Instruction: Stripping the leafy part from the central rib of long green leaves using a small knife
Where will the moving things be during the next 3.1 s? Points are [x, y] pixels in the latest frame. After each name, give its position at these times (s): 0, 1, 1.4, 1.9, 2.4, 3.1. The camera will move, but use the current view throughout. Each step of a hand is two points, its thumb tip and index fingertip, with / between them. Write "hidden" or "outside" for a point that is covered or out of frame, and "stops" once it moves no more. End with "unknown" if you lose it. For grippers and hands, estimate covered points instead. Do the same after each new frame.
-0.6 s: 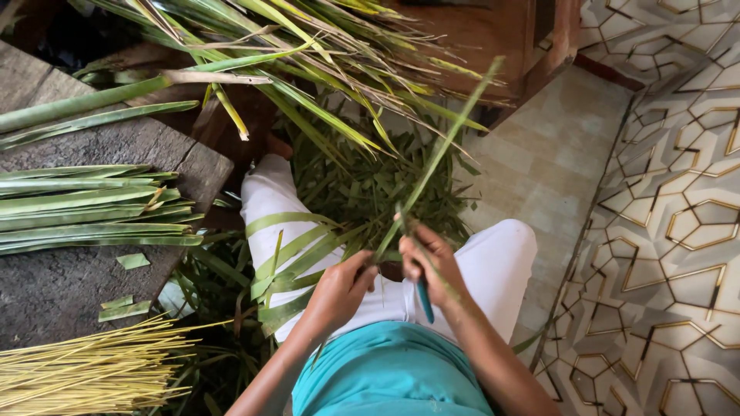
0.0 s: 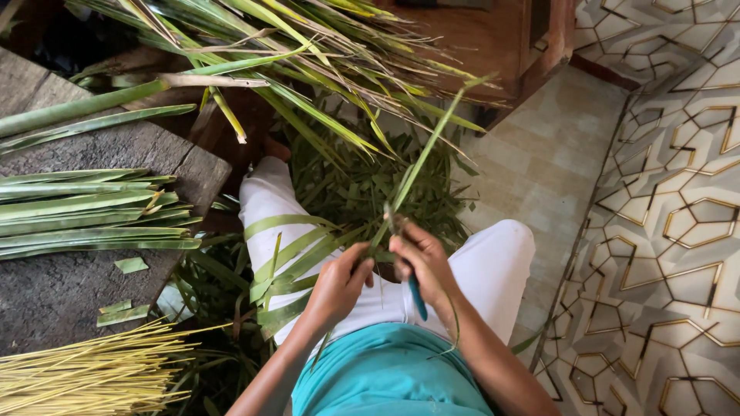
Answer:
small knife with teal handle: [407, 265] [409, 252] [406, 252] [415, 238] [418, 213] [414, 240]
long green palm leaf: [395, 208] [393, 209] [385, 216] [377, 231] [372, 227] [371, 226]
left hand: [371, 263]/[376, 247] [355, 274]/[366, 264] [355, 268]/[366, 255] [342, 286]/[354, 280] [331, 289]/[343, 284] [334, 282]/[339, 264]
right hand: [392, 239]/[387, 224] [397, 223]/[392, 208] [392, 225]/[386, 208] [403, 213]/[395, 192] [409, 187]/[403, 168] [401, 214]/[395, 187]

